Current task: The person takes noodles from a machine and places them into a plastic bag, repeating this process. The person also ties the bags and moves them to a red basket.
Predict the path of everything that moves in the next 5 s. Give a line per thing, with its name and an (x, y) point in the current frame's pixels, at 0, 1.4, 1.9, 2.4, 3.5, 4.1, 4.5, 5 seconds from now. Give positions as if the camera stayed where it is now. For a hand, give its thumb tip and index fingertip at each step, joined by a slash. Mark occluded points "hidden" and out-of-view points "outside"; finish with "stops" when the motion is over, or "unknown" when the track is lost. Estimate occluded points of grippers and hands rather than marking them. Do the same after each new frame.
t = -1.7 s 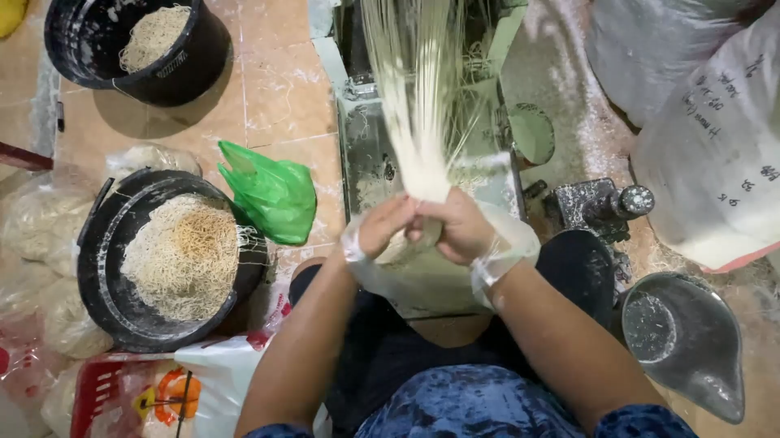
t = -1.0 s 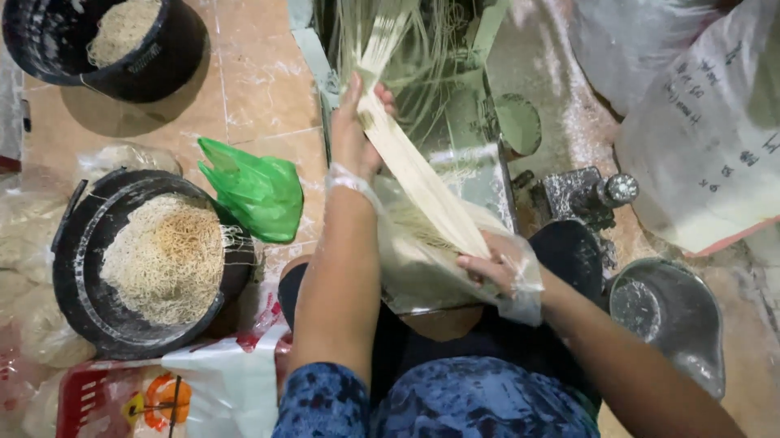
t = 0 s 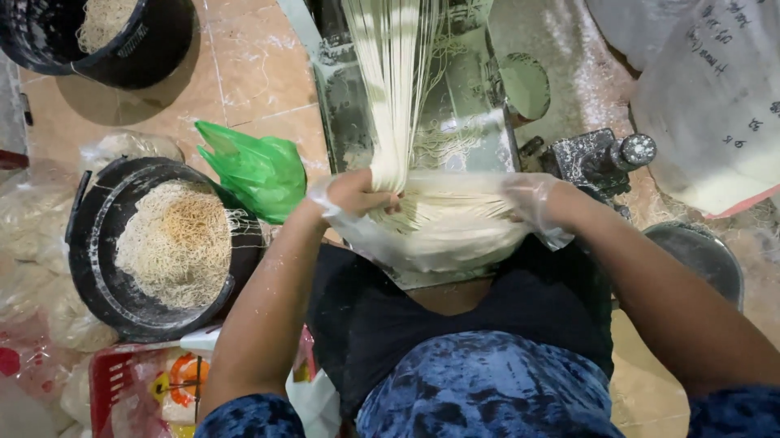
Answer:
bunch of long pale noodles: (390, 164) (403, 153) (405, 161) (402, 150) (450, 142) (462, 138) (383, 160) (365, 156)
clear plastic bag: (441, 229) (470, 231) (462, 237) (463, 242) (458, 261) (438, 251) (456, 254) (448, 243)
left hand: (400, 201)/(390, 213) (394, 174)/(401, 180) (415, 204)/(401, 201) (407, 199)/(410, 198) (512, 175)/(507, 190) (430, 254)/(422, 226) (329, 146)/(394, 111) (366, 160)/(363, 166)

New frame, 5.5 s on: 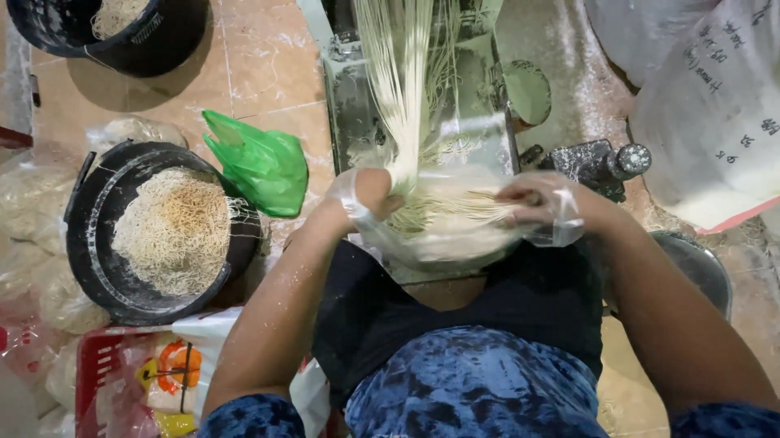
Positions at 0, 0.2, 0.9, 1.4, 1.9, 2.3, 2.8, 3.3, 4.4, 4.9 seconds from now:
bunch of long pale noodles: (405, 164) (414, 157) (399, 150) (401, 159) (402, 134) (473, 113) (437, 131) (376, 142) (417, 151) (412, 156)
clear plastic bag: (451, 226) (465, 224) (456, 216) (443, 223) (454, 228) (440, 226) (432, 237) (437, 228) (466, 213) (459, 217)
left hand: (404, 206)/(384, 199) (411, 189)/(395, 187) (405, 176)/(387, 175) (405, 191)/(392, 184) (427, 146)/(426, 152) (439, 189)/(445, 177) (421, 227)/(420, 183) (320, 82)/(333, 82) (404, 188)/(393, 184) (403, 190)/(392, 185)
right hand: (506, 218)/(497, 192) (503, 191)/(476, 163) (494, 160)/(463, 147) (440, 215)/(441, 190) (473, 156)/(435, 145) (498, 76)/(461, 71) (416, 166)/(416, 153) (455, 235)/(452, 208) (568, 156)/(487, 145) (552, 178)/(489, 125)

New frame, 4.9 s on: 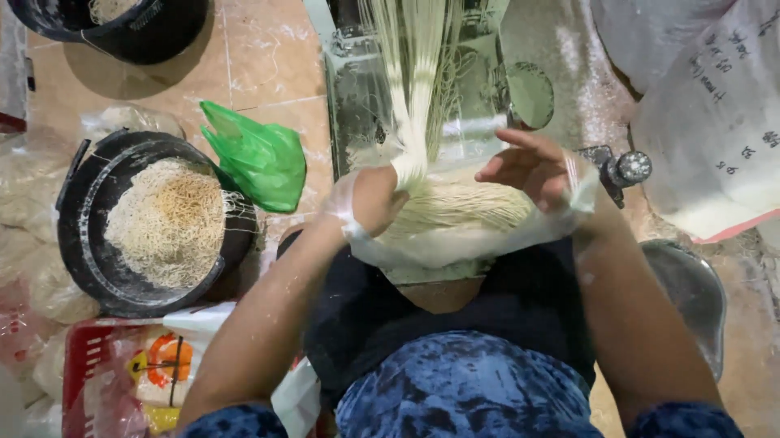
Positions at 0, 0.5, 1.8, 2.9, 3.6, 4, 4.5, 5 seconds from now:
bunch of long pale noodles: (413, 158) (407, 163) (468, 121) (391, 150) (423, 149) (408, 157) (392, 155) (415, 134)
clear plastic bag: (458, 221) (445, 227) (431, 228) (446, 231) (471, 215) (463, 223) (447, 225) (455, 235)
left hand: (403, 192)/(392, 187) (405, 199)/(400, 187) (405, 218)/(401, 191) (401, 152)/(395, 164) (416, 192)/(403, 185) (405, 196)/(392, 187) (400, 182)/(398, 176) (437, 147)/(437, 156)
right hand: (554, 187)/(492, 130) (453, 231)/(445, 192) (449, 127)/(446, 120) (524, 219)/(516, 195) (533, 177)/(499, 154) (522, 203)/(494, 165) (457, 231)/(458, 193) (484, 150)/(450, 156)

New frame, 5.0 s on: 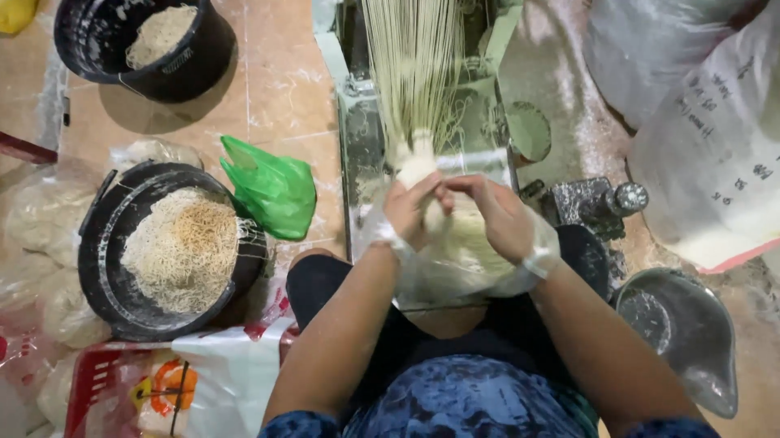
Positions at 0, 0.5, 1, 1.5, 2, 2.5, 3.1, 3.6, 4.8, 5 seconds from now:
bunch of long pale noodles: (418, 164) (500, 188) (435, 148) (418, 140) (401, 163) (402, 182) (431, 168) (419, 182) (474, 147) (474, 158)
clear plastic bag: (456, 258) (455, 256) (427, 252) (451, 251) (447, 249) (440, 247) (476, 226) (441, 250) (441, 245) (434, 241)
left hand: (438, 176)/(438, 184) (449, 286)/(453, 282) (412, 191)/(417, 178) (382, 87)/(421, 84) (388, 104)/(388, 118) (408, 208)/(389, 217) (430, 198)/(410, 202) (427, 204)/(411, 211) (448, 209)/(448, 203) (397, 207)/(397, 196)
right hand: (481, 179)/(450, 184) (532, 127)/(508, 115) (416, 155)/(419, 160) (438, 205)/(444, 203) (517, 245)/(520, 228) (510, 235)/(503, 214) (561, 210)/(521, 165) (448, 260)/(440, 215) (511, 105)/(462, 98) (518, 108)/(497, 96)

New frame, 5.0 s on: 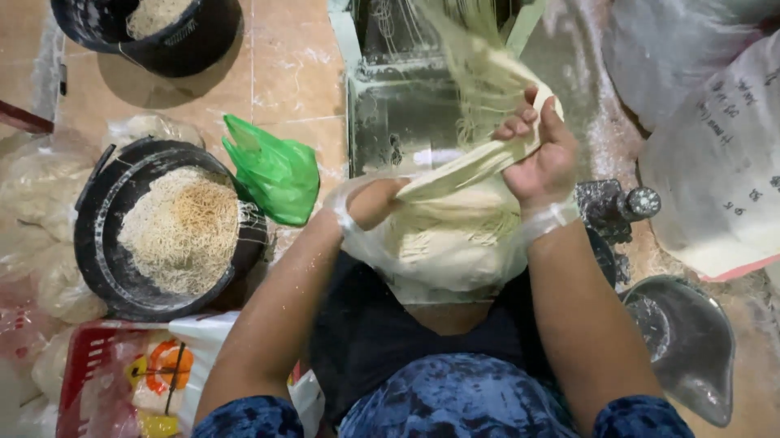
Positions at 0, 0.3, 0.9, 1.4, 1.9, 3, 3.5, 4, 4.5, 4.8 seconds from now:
bunch of long pale noodles: (494, 155) (470, 152) (429, 148) (401, 175) (402, 186) (414, 173) (401, 173) (482, 160) (502, 160) (434, 135)
clear plastic bag: (446, 238) (444, 248) (462, 249) (455, 245) (447, 241) (449, 240) (455, 239) (467, 255) (447, 238) (440, 248)
left hand: (408, 201)/(408, 189) (425, 253)/(429, 207) (396, 70)/(418, 71) (411, 135)/(405, 146) (405, 217)/(385, 205) (415, 195)/(401, 185) (400, 197)/(398, 198) (503, 188)/(501, 192) (385, 232)/(391, 210) (420, 148)/(439, 154)
right hand: (546, 104)/(524, 91) (451, 153)/(453, 162) (464, 246)/(463, 245) (532, 234)/(529, 213) (521, 231)/(520, 204) (462, 251)/(459, 212) (487, 255)/(460, 207) (519, 107)/(469, 167) (513, 123)/(509, 119) (417, 163)/(421, 164)

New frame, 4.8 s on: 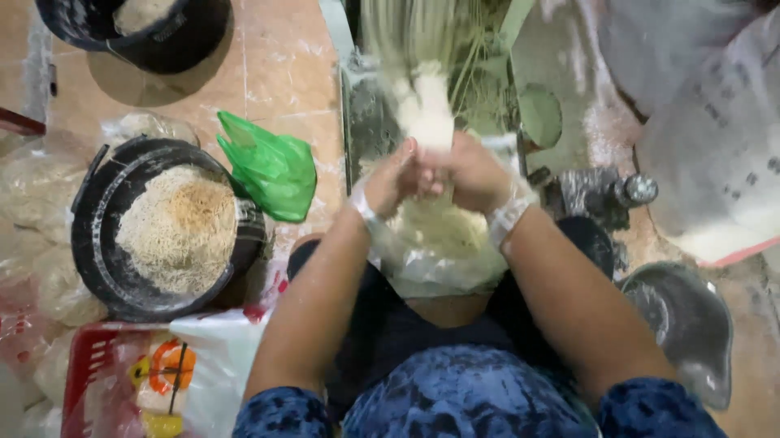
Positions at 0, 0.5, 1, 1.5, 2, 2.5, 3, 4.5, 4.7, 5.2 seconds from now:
bunch of long pale noodles: (430, 128) (419, 104) (401, 152) (405, 163) (435, 155) (409, 157) (489, 134) (422, 126) (405, 150) (400, 166)
clear plastic bag: (439, 241) (464, 222) (454, 230) (447, 229) (476, 222) (468, 233) (448, 250) (464, 224) (455, 227) (449, 224)
left hand: (416, 141)/(436, 147) (375, 40)/(393, 42) (409, 114)/(403, 126) (392, 203)/(374, 196) (421, 182)/(408, 180) (416, 179)/(417, 181) (488, 206)/(479, 214) (404, 57)/(407, 65) (412, 97)/(406, 109) (405, 196)/(389, 192)
right hand: (414, 156)/(418, 158) (474, 192)/(486, 198) (539, 224)/(534, 217) (523, 206)/(516, 180) (606, 193)/(552, 166) (572, 191)/(478, 155) (539, 105)/(467, 100) (509, 227)/(507, 224) (520, 237)/(517, 213) (515, 231)/(519, 212)

